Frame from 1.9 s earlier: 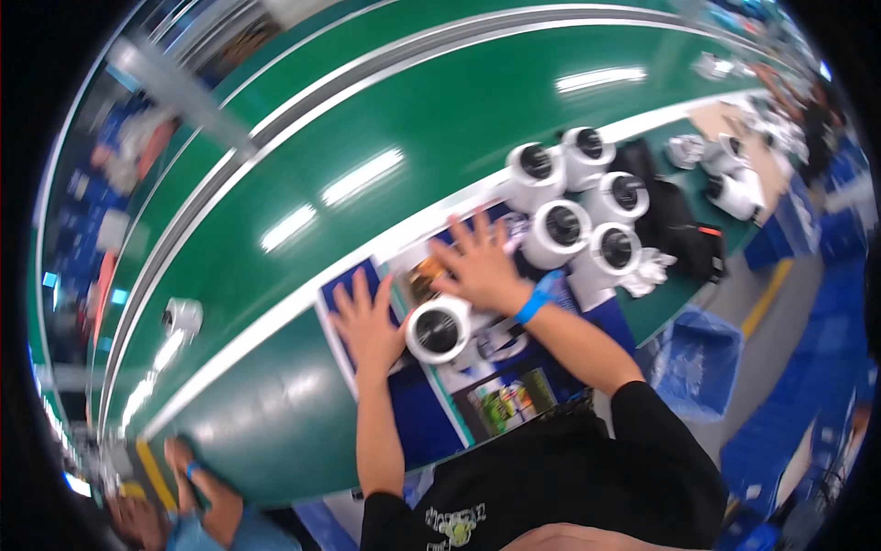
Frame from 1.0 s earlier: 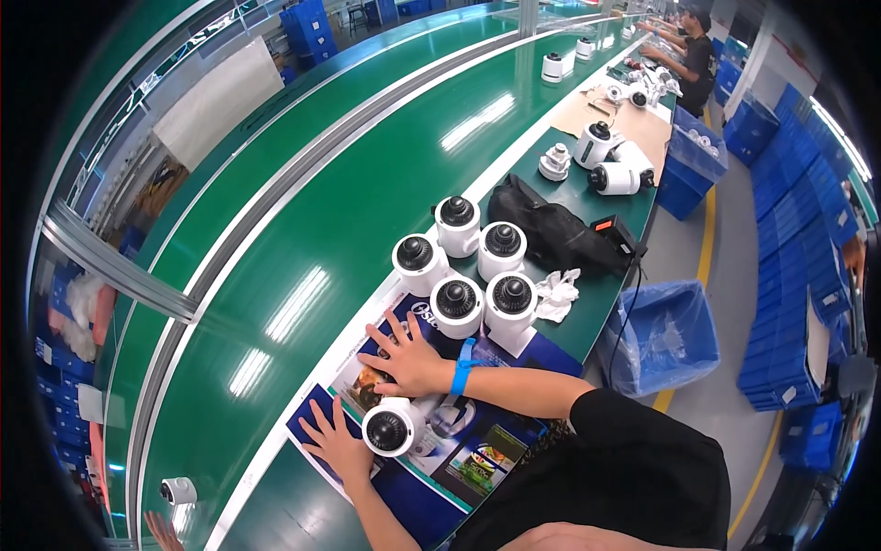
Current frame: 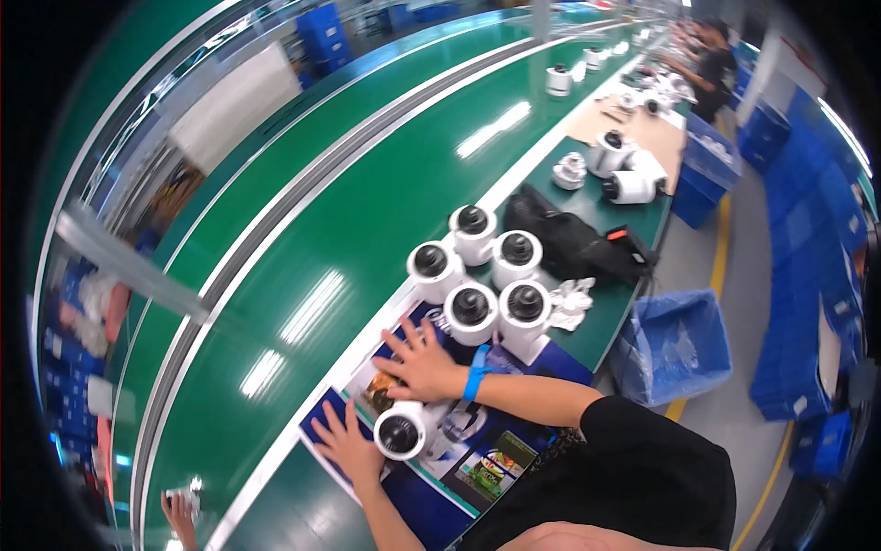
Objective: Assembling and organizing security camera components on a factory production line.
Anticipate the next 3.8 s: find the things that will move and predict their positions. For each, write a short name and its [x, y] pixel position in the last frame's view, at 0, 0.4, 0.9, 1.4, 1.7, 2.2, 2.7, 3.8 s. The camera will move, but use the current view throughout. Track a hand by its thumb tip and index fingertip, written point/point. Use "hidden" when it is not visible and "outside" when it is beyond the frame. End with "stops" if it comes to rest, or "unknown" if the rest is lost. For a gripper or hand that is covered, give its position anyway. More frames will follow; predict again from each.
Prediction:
left hand: [385, 426]/[350, 401] [398, 411]/[361, 390] [403, 410]/[363, 390] [387, 418]/[353, 396] stops
right hand: [393, 393]/[381, 359] [407, 382]/[390, 344] [409, 379]/[395, 343] [396, 388]/[384, 347] stops

